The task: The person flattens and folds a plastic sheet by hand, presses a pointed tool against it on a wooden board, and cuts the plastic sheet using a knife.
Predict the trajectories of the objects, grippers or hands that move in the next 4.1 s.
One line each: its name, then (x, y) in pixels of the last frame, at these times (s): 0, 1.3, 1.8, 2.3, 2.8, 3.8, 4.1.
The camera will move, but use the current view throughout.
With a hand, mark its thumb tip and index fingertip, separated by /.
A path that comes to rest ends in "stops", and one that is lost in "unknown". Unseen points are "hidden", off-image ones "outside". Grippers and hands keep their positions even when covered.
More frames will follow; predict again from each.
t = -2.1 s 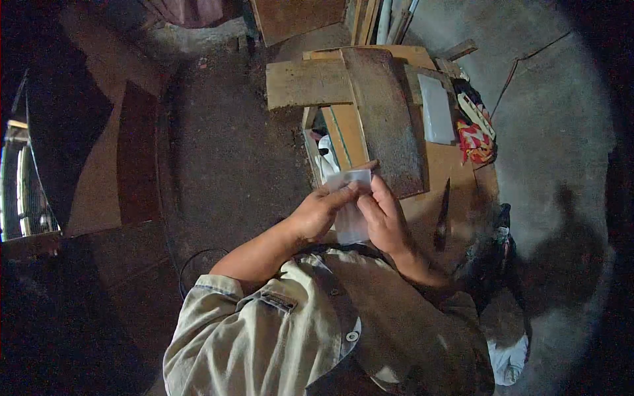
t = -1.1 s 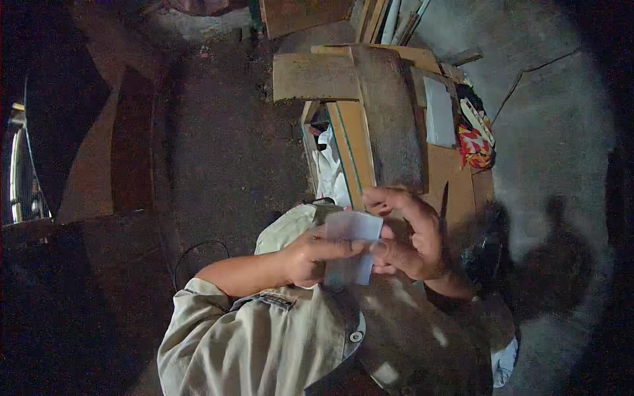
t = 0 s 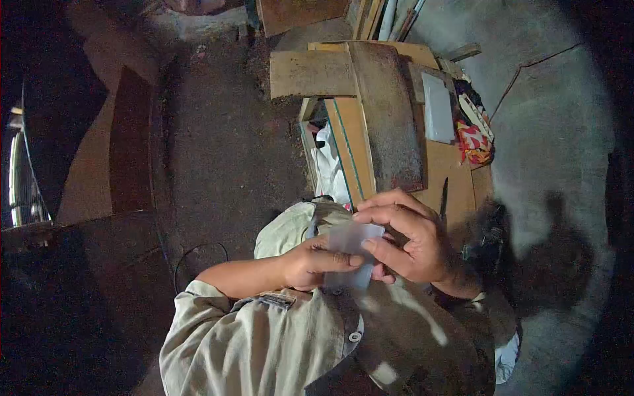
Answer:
folded translucent plastic sheet: (352, 252) (351, 248) (353, 247) (359, 216) (363, 193) (355, 197) (361, 193)
left hand: (359, 261)/(384, 248) (365, 258)/(381, 252) (367, 255)/(387, 242) (354, 211)/(364, 218) (353, 190)/(353, 192) (349, 183)/(358, 174) (355, 179)/(362, 172)
right hand: (370, 242)/(362, 219) (370, 225)/(369, 216) (372, 232)/(356, 211) (374, 210)/(371, 199) (375, 183)/(373, 173) (375, 172)/(372, 170) (376, 175)/(372, 167)

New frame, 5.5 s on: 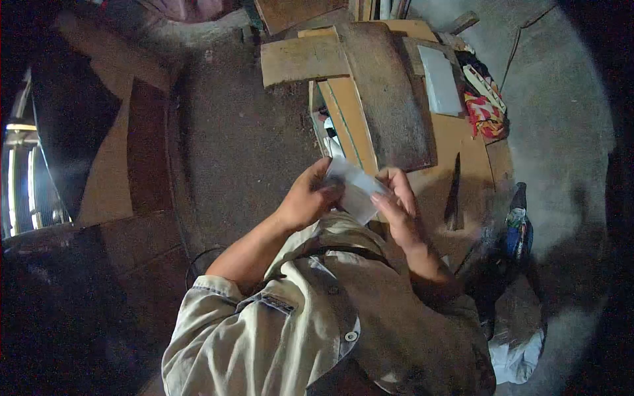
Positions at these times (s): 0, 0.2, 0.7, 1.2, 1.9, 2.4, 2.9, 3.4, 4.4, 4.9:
folded translucent plastic sheet: (356, 190) (361, 212) (360, 191) (357, 204) (344, 211) (348, 254) (347, 260) (349, 262) (365, 226) (394, 158)
left hand: (340, 189)/(343, 174) (346, 204)/(352, 190) (353, 183)/(354, 171) (363, 185)/(376, 171) (342, 191)/(365, 186) (350, 248)/(368, 234) (347, 262)/(370, 249) (348, 258)/(366, 248) (364, 232)/(376, 224) (382, 166)/(381, 157)
right hand: (378, 190)/(380, 176) (364, 203)/(365, 189) (368, 187)/(367, 171) (366, 197)/(357, 177) (387, 224)/(384, 201) (363, 244)/(353, 210) (364, 250)/(351, 223) (366, 250)/(354, 221) (383, 213)/(380, 209) (406, 141)/(404, 141)

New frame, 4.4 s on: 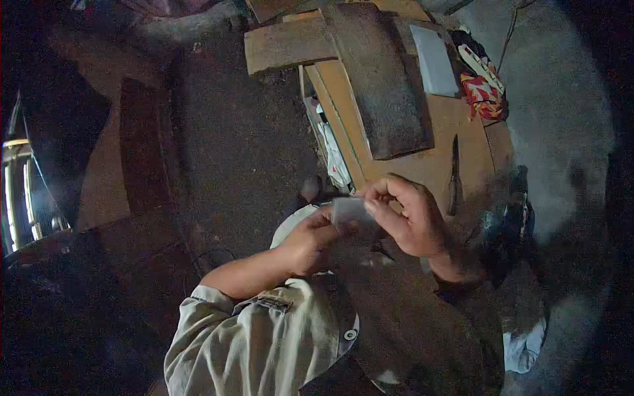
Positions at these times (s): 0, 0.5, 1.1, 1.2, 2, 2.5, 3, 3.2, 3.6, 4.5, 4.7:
folded translucent plastic sheet: (353, 218) (385, 142) (378, 101) (378, 101) (378, 99) (378, 100) (382, 98) (385, 98) stops
left hand: (352, 224)/(365, 215) (373, 151)/(372, 141) (384, 137)/(388, 115) (390, 137)/(393, 116) unknown
right hand: (371, 204)/(368, 199) (398, 124)/(396, 124) (382, 85)/(386, 85) (383, 86)/(386, 85) (385, 85)/(386, 83) (441, 120)/(441, 116) (476, 192)/(476, 189) (481, 221)/(483, 220) (465, 240)/(472, 243) (447, 244)/(462, 240) (417, 249)/(436, 237)

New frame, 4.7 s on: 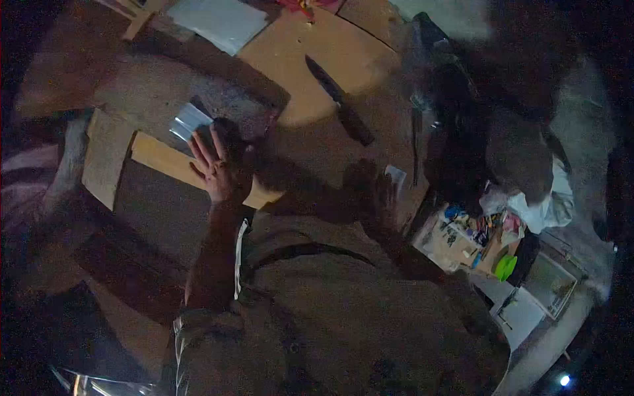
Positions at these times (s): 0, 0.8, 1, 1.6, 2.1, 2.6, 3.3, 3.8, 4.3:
pointed awl with pale handle: hidden hidden hidden (269, 124) (201, 130) stops
left hand: (251, 146)/(211, 124) (253, 148)/(214, 125) (249, 147)/(208, 127) (247, 149)/(208, 128) (233, 156)/(216, 133) stops
right hand: (361, 201)/(370, 177) (421, 196)/(437, 186) (423, 194)/(438, 188) (278, 130)/(272, 114) (205, 135)/(188, 118) (207, 136)/(192, 120) (208, 134)/(196, 122) (209, 139)/(192, 122) (208, 134)/(196, 123)

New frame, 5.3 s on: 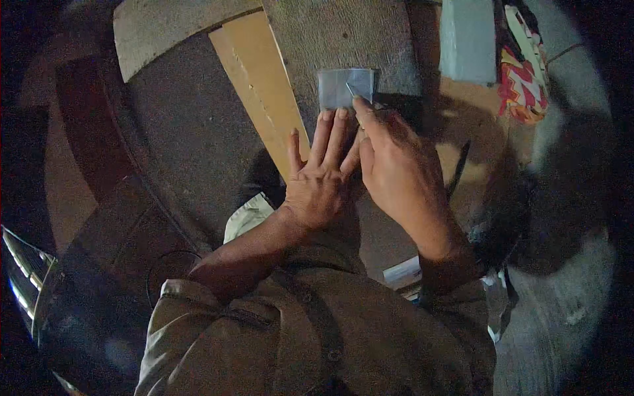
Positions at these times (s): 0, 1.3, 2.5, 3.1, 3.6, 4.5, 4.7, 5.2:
folded translucent plastic sheet: (345, 92) (334, 105) (323, 160) (319, 229) outside outside outside (325, 309)
pointed awl with pale handle: (361, 114) (446, 146) (379, 145) (348, 243) (327, 390) outside outside hidden
left hand: (343, 174)/(361, 131) (370, 184)/(368, 132) (337, 174)/(290, 110) (318, 197)/(322, 177) outside outside outside (308, 344)/(321, 350)
right hand: (367, 135)/(363, 100) (376, 117)/(368, 115) (367, 152)/(366, 116) (344, 254)/(345, 215) (324, 383)/(328, 393) outside outside (336, 353)/(347, 353)

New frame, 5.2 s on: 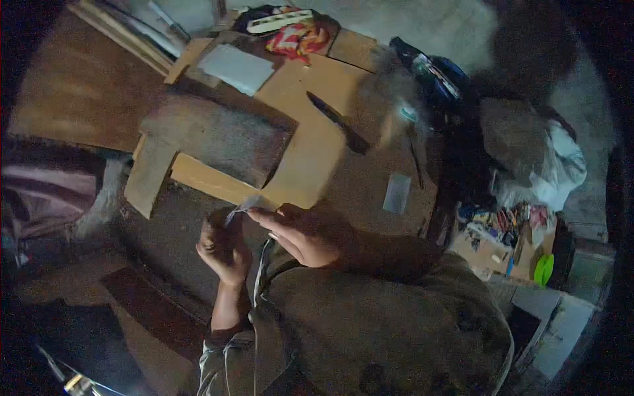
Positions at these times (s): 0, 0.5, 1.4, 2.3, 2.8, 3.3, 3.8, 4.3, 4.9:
folded translucent plastic sheet: (244, 208) (308, 209) (383, 188) (381, 190) (381, 190) (381, 190) (381, 190) hidden hidden
thin clear plastic piece: hidden hidden hidden hidden hidden hidden (250, 228) (246, 225) (238, 218)
left hand: (234, 224)/(228, 211) (296, 206)/(301, 200) (295, 213)/(291, 198) (281, 227)/(278, 215) (269, 217)/(273, 210) (250, 223)/(257, 220) (227, 238)/(233, 233) (230, 238)/(227, 226) (214, 241)/(220, 228)
right hand: (278, 234)/(259, 212) (315, 215)/(315, 195) (408, 178)/(415, 160) (367, 126)/(375, 117) (333, 173)/(330, 158) (296, 237)/(285, 227) (264, 228)/(260, 203) (262, 207)/(260, 179) (255, 203)/(254, 177)

